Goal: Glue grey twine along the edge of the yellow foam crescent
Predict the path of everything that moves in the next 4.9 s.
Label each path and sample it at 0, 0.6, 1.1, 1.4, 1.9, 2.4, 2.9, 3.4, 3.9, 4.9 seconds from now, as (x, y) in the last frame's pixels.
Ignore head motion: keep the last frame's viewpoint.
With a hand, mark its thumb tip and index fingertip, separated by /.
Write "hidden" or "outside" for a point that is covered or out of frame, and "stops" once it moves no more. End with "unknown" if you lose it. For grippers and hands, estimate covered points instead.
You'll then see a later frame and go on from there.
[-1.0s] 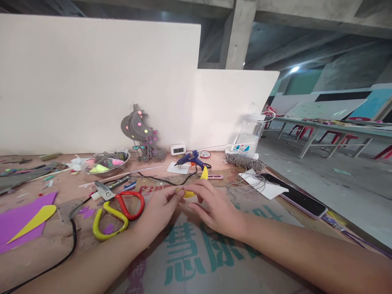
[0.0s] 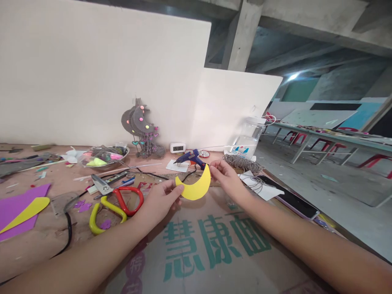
blue hot glue gun: (192, 156) (190, 157) (208, 144) (222, 153) (210, 189) (209, 189) (208, 189) (208, 189) (207, 189) (223, 158)
left hand: (186, 185)/(185, 191) (186, 187)/(186, 194) (185, 187)/(188, 192) (183, 183)/(183, 193) (182, 186)/(178, 194) (183, 188)/(178, 194) (183, 189)/(178, 195) (183, 189)/(178, 195) (182, 189)/(176, 195) (184, 189)/(180, 194)
right hand: (211, 166)/(210, 168) (192, 165)/(194, 162) (203, 153)/(201, 155) (217, 162)/(216, 161) (202, 195)/(204, 193) (201, 195)/(201, 192) (201, 195)/(200, 192) (201, 196)/(199, 191) (201, 195)/(199, 190) (220, 161)/(215, 175)

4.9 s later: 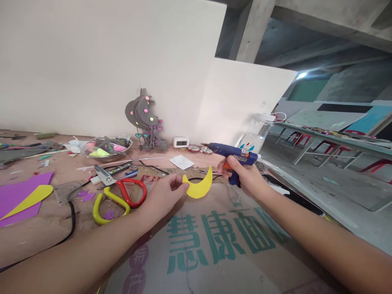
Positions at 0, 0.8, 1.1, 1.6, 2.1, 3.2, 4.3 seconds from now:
yellow foam crescent: (199, 189) (201, 187) (197, 181) (195, 179) (195, 194) (200, 193) (204, 207)
blue hot glue gun: (234, 154) (193, 152) stops
strand of grey twine: hidden hidden hidden (188, 210) (198, 192) (221, 175) (197, 183)
left hand: (189, 184)/(185, 189) (191, 182)/(186, 187) (188, 177)/(181, 183) (185, 175)/(181, 182) (192, 182)/(186, 183) (189, 179)/(187, 181) (193, 183)/(190, 189)
right hand: (229, 158)/(222, 171) (193, 157)/(195, 158) (211, 158)/(211, 164) (200, 212)/(200, 217) (206, 189)/(205, 192) (222, 171)/(219, 176) (201, 188)/(198, 184)

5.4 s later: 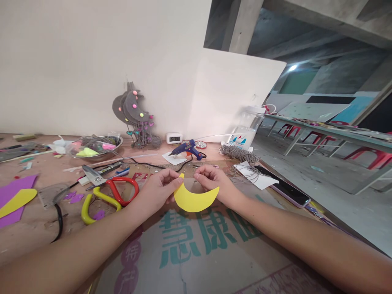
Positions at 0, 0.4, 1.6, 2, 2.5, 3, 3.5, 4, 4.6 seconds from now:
yellow foam crescent: (195, 202) (197, 202) (198, 209) (199, 209) (200, 212) (200, 214) (202, 211) (200, 216) (200, 217)
left hand: (185, 178)/(182, 182) (184, 177)/(183, 183) (186, 182)/(183, 185) (187, 184)/(184, 187) (188, 185)/(185, 187) (189, 185)/(185, 188) (187, 183)/(185, 186) stops
right hand: (194, 175)/(196, 177) (195, 176)/(191, 170) (189, 187)/(185, 176) (193, 181)/(187, 177) (191, 180)/(189, 182) (191, 181)/(190, 183) (194, 177)/(191, 181) (190, 183)/(193, 186) (190, 183)/(190, 186)

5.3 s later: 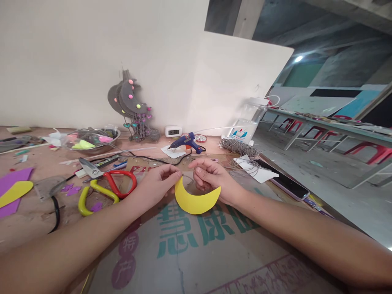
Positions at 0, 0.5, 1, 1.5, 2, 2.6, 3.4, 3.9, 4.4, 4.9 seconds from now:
strand of grey twine: (189, 177) (189, 177) (188, 178) (189, 178) (187, 176) (186, 175) (187, 178) (188, 175) (196, 173) (196, 173)
small pink thread snips: (211, 160) (211, 160) (211, 160) (211, 160) (211, 160) (211, 160) (211, 160) (211, 160) (211, 160) (203, 158)
right hand: (197, 169)/(192, 169) (197, 165)/(197, 174) (193, 174)/(195, 172) (196, 173)/(196, 173) (193, 168)/(191, 173) (186, 179)/(186, 179) (185, 181)/(187, 183) (190, 172)/(191, 177) (205, 153)/(199, 155) (208, 160)/(201, 157)

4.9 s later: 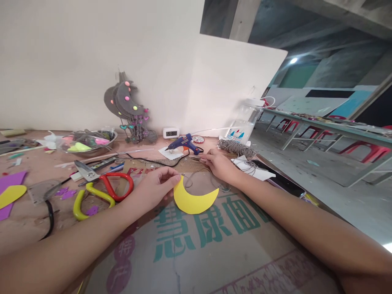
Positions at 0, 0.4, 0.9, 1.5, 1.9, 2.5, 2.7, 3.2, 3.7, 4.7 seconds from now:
yellow foam crescent: (194, 203) (188, 198) (187, 197) (187, 198) (188, 199) (188, 199) (188, 199) (188, 199) (186, 198) (180, 185)
strand of grey twine: (193, 174) (188, 177) (185, 176) (185, 176) (186, 176) (186, 177) (186, 177) (186, 177) (183, 178) (180, 169)
small pink thread snips: (200, 159) (199, 158) (189, 173) (188, 171) (187, 171) (187, 171) (187, 171) (189, 168) (187, 172) (193, 183)
left hand: (183, 175)/(181, 181) (177, 172)/(176, 177) (177, 172)/(176, 178) (177, 172)/(176, 177) (177, 173)/(176, 178) (178, 173)/(176, 178) (178, 172)/(176, 178) (178, 171)/(176, 177) (175, 174)/(178, 173) (174, 168)/(177, 172)
right hand: (205, 161)/(198, 159) (201, 160)/(196, 156) (191, 180)/(191, 171) (192, 176)/(188, 167) (192, 175)/(189, 169) (192, 176)/(188, 169) (192, 176)/(188, 169) (194, 174)/(189, 166) (191, 178)/(188, 167) (192, 183)/(190, 177)

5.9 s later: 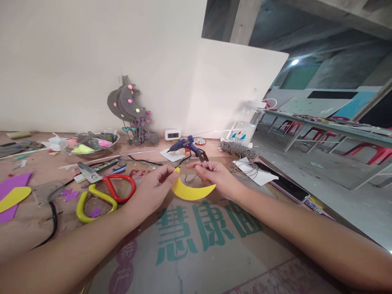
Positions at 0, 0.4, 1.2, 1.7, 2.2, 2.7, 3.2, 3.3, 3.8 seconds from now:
yellow foam crescent: (191, 194) (194, 199) (194, 198) (195, 197) (197, 198) (196, 200) stops
small pink thread snips: (204, 160) (197, 165) (198, 164) (202, 160) (195, 164) (193, 171) stops
right hand: (196, 166)/(189, 169) (192, 175)/(187, 181) (192, 169)/(197, 178) (203, 161)/(195, 163) (199, 167)/(194, 165) (194, 176)/(192, 169) stops

